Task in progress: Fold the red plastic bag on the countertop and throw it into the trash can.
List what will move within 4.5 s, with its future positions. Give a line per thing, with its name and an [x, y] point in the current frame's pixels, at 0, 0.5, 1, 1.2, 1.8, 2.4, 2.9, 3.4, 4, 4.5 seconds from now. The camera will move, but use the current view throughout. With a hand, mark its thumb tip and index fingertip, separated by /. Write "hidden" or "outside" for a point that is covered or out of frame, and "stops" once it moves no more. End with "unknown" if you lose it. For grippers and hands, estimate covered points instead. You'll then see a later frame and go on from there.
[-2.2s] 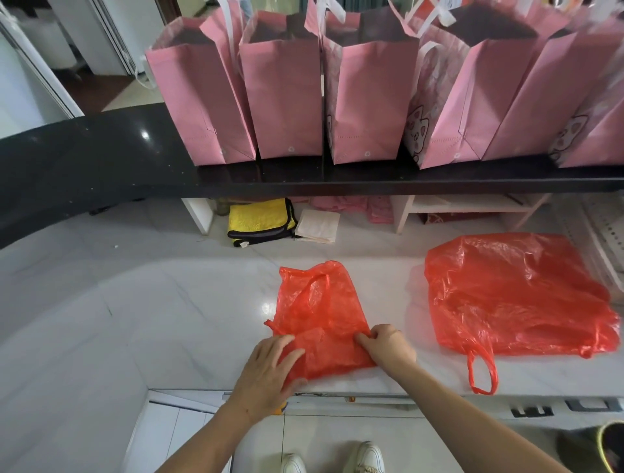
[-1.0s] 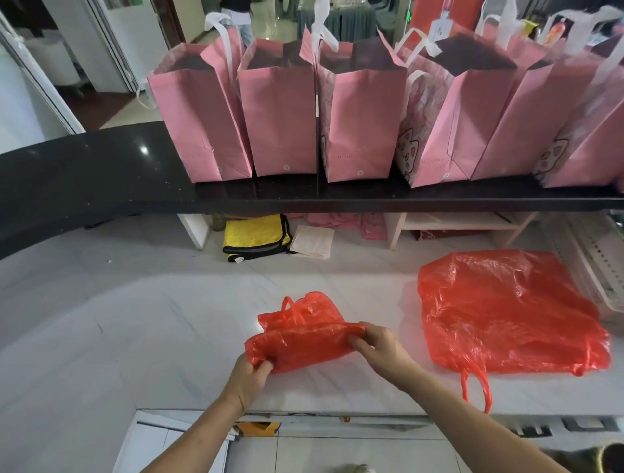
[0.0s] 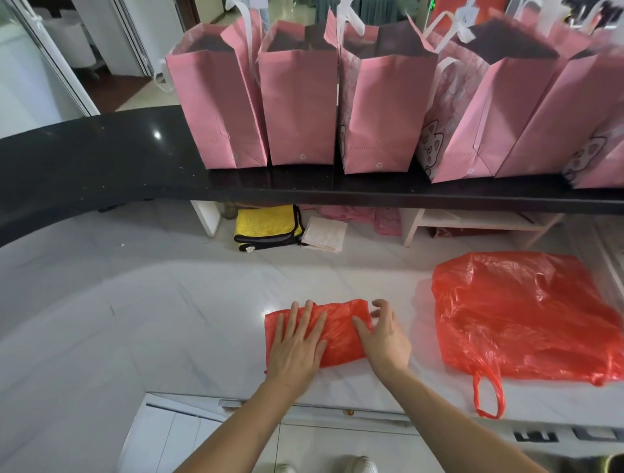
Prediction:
red plastic bag: [327, 335] [322, 338] [320, 336] [324, 335] [362, 325] [370, 318] stops
left hand: [322, 339]/[320, 312] [319, 342]/[313, 316] [313, 344]/[310, 317] [316, 340]/[313, 315] [346, 329]/[343, 304] [358, 321]/[351, 298] [447, 371]/[444, 349] [550, 378]/[540, 363] [515, 382]/[518, 348] [548, 355]/[541, 354]
right hand: [357, 316]/[373, 306] [333, 331]/[332, 306] [331, 334]/[332, 307] [335, 330]/[339, 306] [378, 321]/[383, 298] [395, 330]/[393, 311] [505, 391]/[498, 372] [623, 375]/[614, 358] outside/[602, 374] [595, 388]/[572, 371]

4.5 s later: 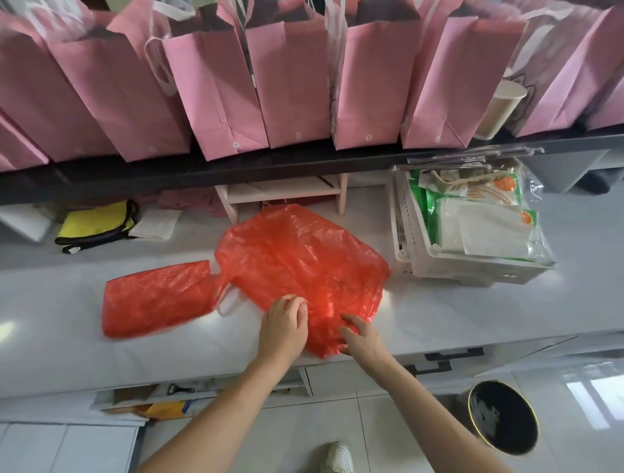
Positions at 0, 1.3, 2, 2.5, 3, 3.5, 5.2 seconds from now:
red plastic bag: [304, 273] [317, 289] [309, 285] [316, 282] [315, 285] [313, 286] [298, 299]
left hand: [300, 304]/[306, 305] [215, 310]/[221, 294] [238, 328]/[224, 326] [209, 320]/[222, 320] [186, 334]/[196, 327] [258, 321]/[261, 310] [262, 332]/[258, 346]
right hand: [341, 327]/[340, 315] [373, 293]/[379, 302] [379, 322]/[380, 308] [393, 313]/[385, 317] [399, 314]/[389, 320] [364, 299]/[365, 294] [364, 338]/[359, 321]

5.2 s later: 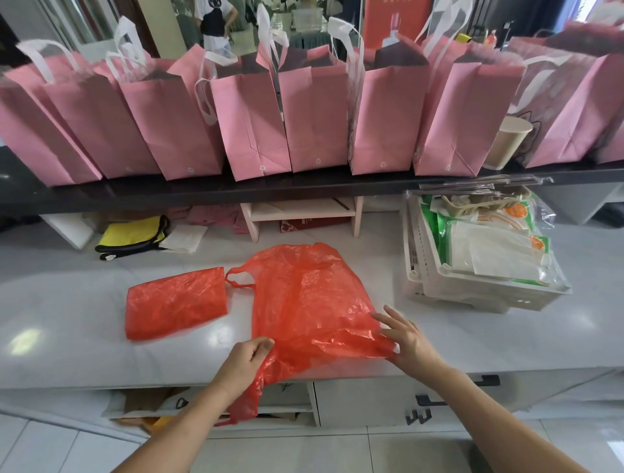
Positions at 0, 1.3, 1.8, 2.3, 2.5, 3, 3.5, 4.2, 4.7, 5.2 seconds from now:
red plastic bag: [310, 312] [318, 303] [304, 269] [310, 252] [299, 258] [298, 293] [312, 323] [312, 337] [307, 322] [311, 287]
right hand: [374, 355]/[369, 337] [392, 285]/[391, 279] [388, 281]/[387, 289] [410, 224]/[401, 243] [387, 228]/[383, 249] [387, 262]/[395, 257] [364, 346]/[366, 331] [386, 313]/[388, 318] [390, 285]/[390, 278] [393, 271]/[386, 264]

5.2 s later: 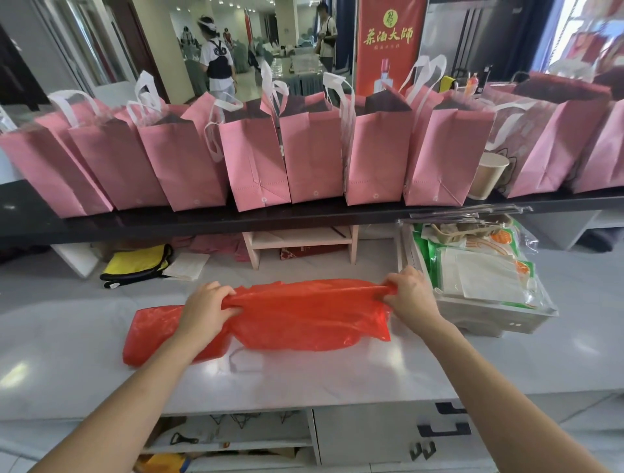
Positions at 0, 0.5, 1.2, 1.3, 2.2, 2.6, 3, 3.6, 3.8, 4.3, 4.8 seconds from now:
red plastic bag: [310, 312] [310, 284] [310, 328] [310, 327] [318, 338] [316, 347] [317, 344] [327, 342] [323, 346] [303, 325] [309, 335]
left hand: [241, 311]/[236, 299] [234, 322]/[231, 311] [280, 385]/[288, 346] [280, 379]/[288, 357] [313, 329]/[311, 303] [303, 335]/[294, 311] [296, 334]/[289, 316] [293, 343]/[295, 335] [282, 350]/[286, 338] [269, 348]/[275, 344] [255, 412]/[272, 387]
right hand: [388, 295]/[381, 288] [384, 296]/[380, 282] [373, 359]/[394, 361] [370, 353]/[391, 354] [327, 341]/[330, 303] [327, 344]/[338, 314] [333, 334]/[336, 310] [332, 376]/[327, 369] [335, 387]/[324, 378] [352, 380]/[333, 373] [368, 410]/[351, 379]

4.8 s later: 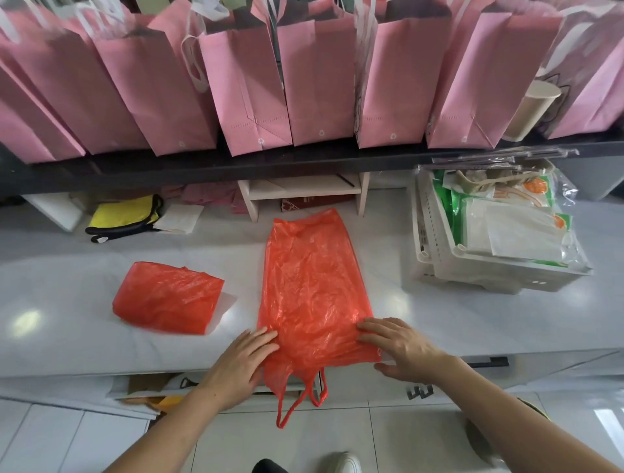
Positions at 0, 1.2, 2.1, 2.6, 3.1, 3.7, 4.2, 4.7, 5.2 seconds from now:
red plastic bag: [314, 293] [321, 297] [325, 321] [325, 310] [323, 306] [319, 307] [327, 300] stops
left hand: [260, 368]/[276, 344] [279, 336]/[282, 318] [281, 370]/[303, 358] [263, 304]/[283, 304] [274, 310]/[256, 287] [271, 306]/[275, 279] [323, 310]/[320, 286] [318, 302]/[312, 277] [315, 295]/[309, 274]
right hand: [376, 367]/[359, 337] [363, 312]/[372, 319] [372, 383]/[360, 328] [369, 316]/[365, 314] [375, 300]/[387, 317] [368, 299]/[378, 311] [363, 291]/[376, 272] [333, 286]/[333, 265] [334, 289]/[335, 270]

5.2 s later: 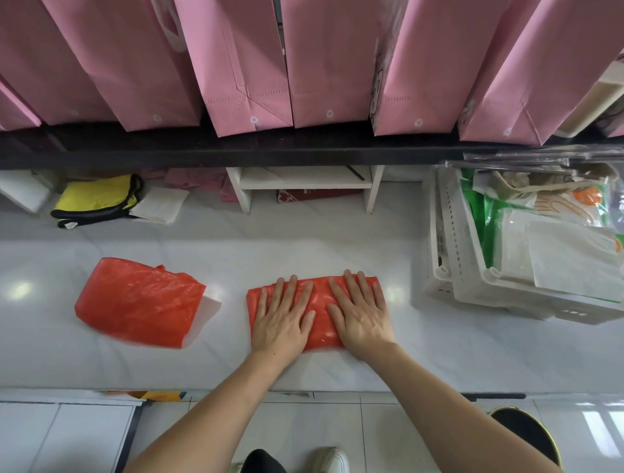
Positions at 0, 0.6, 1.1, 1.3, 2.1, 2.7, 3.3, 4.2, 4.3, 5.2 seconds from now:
red plastic bag: [141, 302] [141, 302] [141, 302] [141, 302] [141, 302] [138, 278] [134, 254] [147, 252] [149, 254] [274, 329]
red plastic bag: [320, 312] [317, 314] [310, 319] [310, 327] [213, 315] [122, 297] [116, 298] [127, 279] [128, 281] [240, 372]
left hand: [310, 309]/[305, 282] [316, 331]/[300, 286] [292, 318]/[254, 292] [296, 327]/[242, 294] [188, 311]/[162, 260] [98, 289]/[88, 257] [87, 289]/[68, 275] [93, 270]/[74, 269] [96, 272]/[79, 271] [220, 340]/[215, 314]
right hand: [333, 303]/[336, 278] [332, 313]/[344, 281] [342, 315]/[366, 291] [333, 328]/[356, 296] [232, 302]/[269, 268] [142, 294]/[175, 268] [152, 288]/[182, 266] [153, 264]/[190, 254] [154, 267]/[182, 261] [290, 380]/[292, 384]

